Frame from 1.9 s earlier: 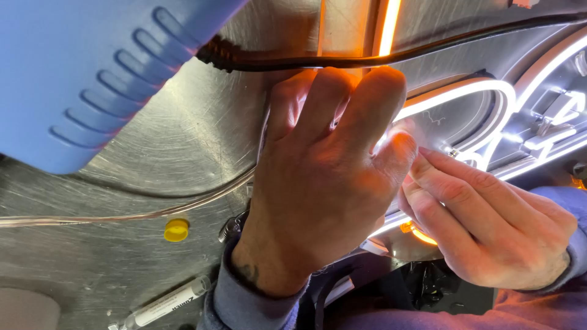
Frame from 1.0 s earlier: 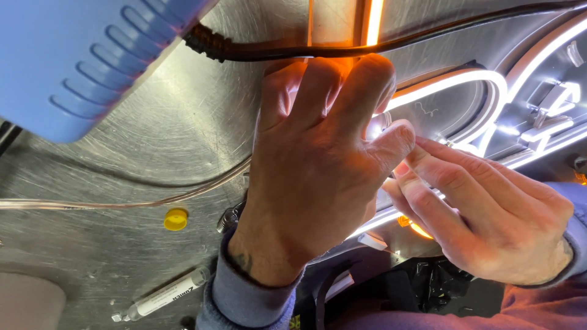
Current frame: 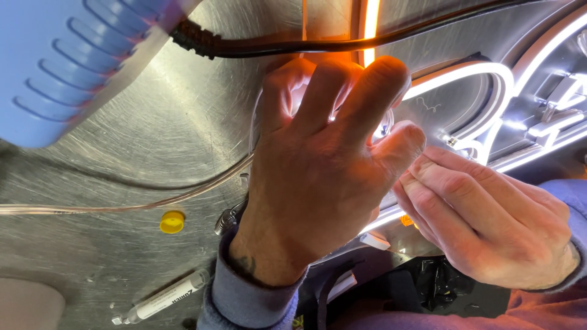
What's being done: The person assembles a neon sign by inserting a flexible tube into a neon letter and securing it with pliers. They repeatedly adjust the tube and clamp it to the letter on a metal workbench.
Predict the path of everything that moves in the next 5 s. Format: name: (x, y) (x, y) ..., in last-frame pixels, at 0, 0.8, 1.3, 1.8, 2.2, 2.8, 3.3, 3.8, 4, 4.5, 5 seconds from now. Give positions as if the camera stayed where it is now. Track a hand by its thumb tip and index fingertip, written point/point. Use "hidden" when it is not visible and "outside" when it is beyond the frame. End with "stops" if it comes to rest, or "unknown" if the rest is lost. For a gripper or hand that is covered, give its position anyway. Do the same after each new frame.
left hand: (406, 137)/(395, 133) (399, 127)/(390, 137) (399, 120)/(397, 129) (400, 132)/(395, 140) (402, 128)/(394, 135) (407, 133)/(396, 132) (400, 141)/(398, 136) (401, 146)/(392, 140) (398, 142)/(388, 138) (393, 155)/(380, 145) (389, 149)/(382, 142)
right hand: (404, 165)/(412, 175) (414, 174)/(414, 183) (416, 183)/(419, 188) (420, 183)/(413, 185) (420, 179)/(415, 185) (422, 182)/(420, 187) (406, 171)/(415, 178) (407, 180)/(411, 178) (403, 188)/(406, 182) (398, 165)/(409, 187) (398, 158)/(415, 184)

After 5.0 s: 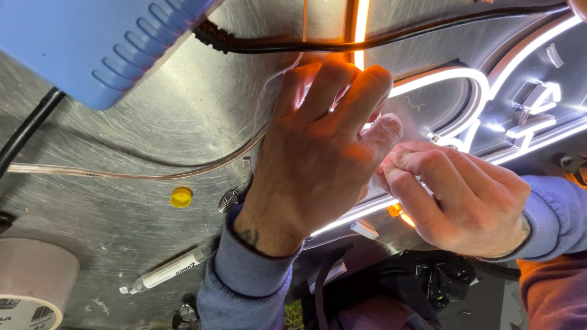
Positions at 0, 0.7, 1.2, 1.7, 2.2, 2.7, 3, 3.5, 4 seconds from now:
orange-handled pliers: (580, 8) (580, 8) (580, 8) (580, 8) (580, 8) (580, 8) (580, 8) (580, 8) outside
short white neon tube piece: hidden hidden hidden hidden hidden (389, 150) (388, 157) (409, 169) (393, 151)
left hand: (381, 133)/(375, 127) (382, 133)/(378, 123) (394, 138)/(380, 134) (387, 132)/(377, 131) (385, 148)/(380, 128) (370, 164)/(374, 140) (367, 174)/(380, 137) (391, 160)/(402, 134) (385, 166)/(395, 136)
right hand: (389, 144)/(403, 168) (398, 163)/(399, 166) (399, 167)/(392, 162) (399, 159)/(401, 169) (396, 156)/(402, 165) (400, 171)/(399, 169) (414, 210)/(403, 190) (453, 237)/(434, 225) unknown

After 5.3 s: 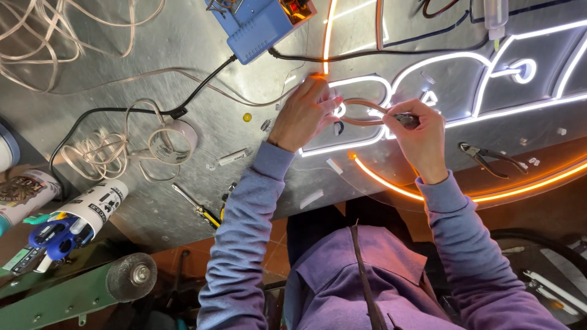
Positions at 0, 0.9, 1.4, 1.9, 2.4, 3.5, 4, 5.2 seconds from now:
orange-handled pliers: (378, 114) (371, 109) (368, 109) stops
left hand: (337, 115)/(330, 107) (337, 114)/(336, 98) (335, 117)/(333, 100) (333, 116)/(337, 101) (338, 115)/(338, 97) (338, 108)/(336, 97) (339, 111)/(335, 103) (336, 114)/(337, 89)
right hand: (385, 119)/(392, 115) (375, 113)/(379, 97) (368, 116)/(374, 101) (369, 118)/(374, 100) (365, 118)/(372, 96) (365, 117)/(371, 96) (365, 120)/(369, 98) (364, 125)/(366, 99)

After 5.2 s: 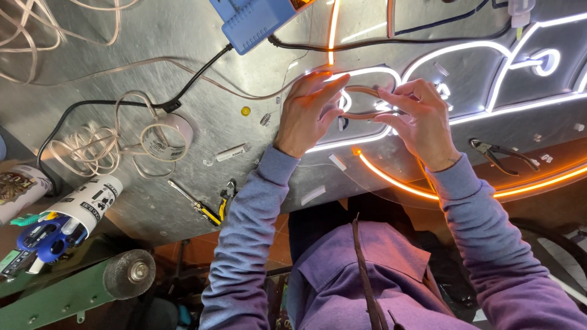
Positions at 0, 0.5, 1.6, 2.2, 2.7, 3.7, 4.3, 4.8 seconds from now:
orange-handled pliers: (376, 103) (377, 103) (377, 103) (376, 103) (378, 100) (363, 95) (362, 97) (357, 100)
left hand: (345, 106)/(347, 79) (340, 105)/(349, 81) (331, 90)/(337, 85) (333, 91)/(339, 85) (332, 106)/(348, 85) (354, 117)/(350, 82) stops
right hand: (375, 118)/(378, 90) (377, 116)/(378, 90) (375, 120)/(380, 93) (375, 118)/(378, 92) (374, 116)/(377, 91) (356, 108)/(355, 102) (355, 108)/(356, 109) (349, 111)/(346, 102)

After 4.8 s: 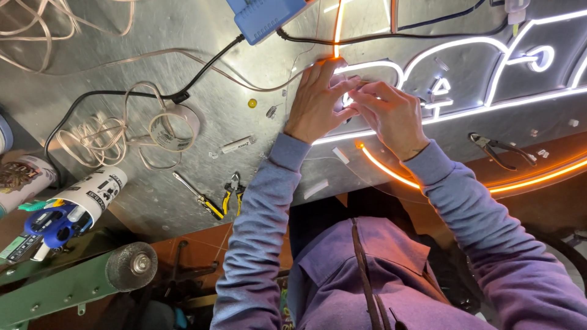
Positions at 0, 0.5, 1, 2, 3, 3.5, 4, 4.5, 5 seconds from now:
orange-handled pliers: (369, 88) (367, 86) (374, 105) (412, 157) stops
black-handled wire cutters: (497, 149) (497, 149) (497, 149) (497, 149) (497, 149) (497, 149) (494, 144) (402, 103) (373, 91)
short white neon tube piece: (348, 99) (348, 97) (350, 99) (358, 93) (356, 95) (359, 93) (354, 94) (352, 93) (349, 93)
left hand: (357, 110)/(359, 80) (354, 107)/(358, 80) (360, 107)/(362, 79) (368, 103)/(364, 73) (368, 108)/(363, 76) (368, 111)/(371, 78) (361, 109)/(364, 79) stops
right hand: (355, 106)/(353, 95) (356, 105)/(355, 101) (361, 103)/(357, 104) (373, 100)/(371, 104) (369, 97)/(363, 98) (420, 116)/(420, 109) (498, 157)/(506, 142) (410, 115)/(405, 100) (371, 110)/(362, 98)

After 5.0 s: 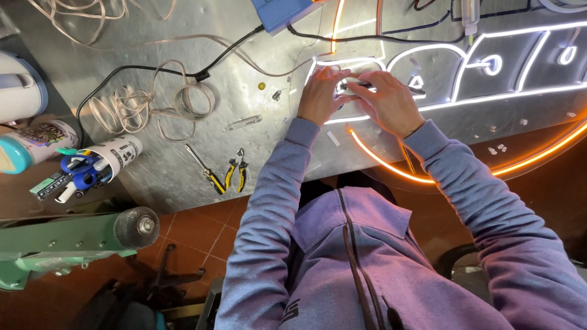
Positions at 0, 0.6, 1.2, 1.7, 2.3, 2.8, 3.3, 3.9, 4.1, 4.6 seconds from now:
left hand: (352, 98)/(351, 73) (350, 101)/(352, 74) (349, 101)/(350, 73) (347, 102)/(350, 73) (347, 102)/(348, 74) (345, 104)/(345, 64) (330, 86)/(341, 72) (333, 86)/(340, 80) (327, 82)/(344, 68) (333, 72)/(334, 73)

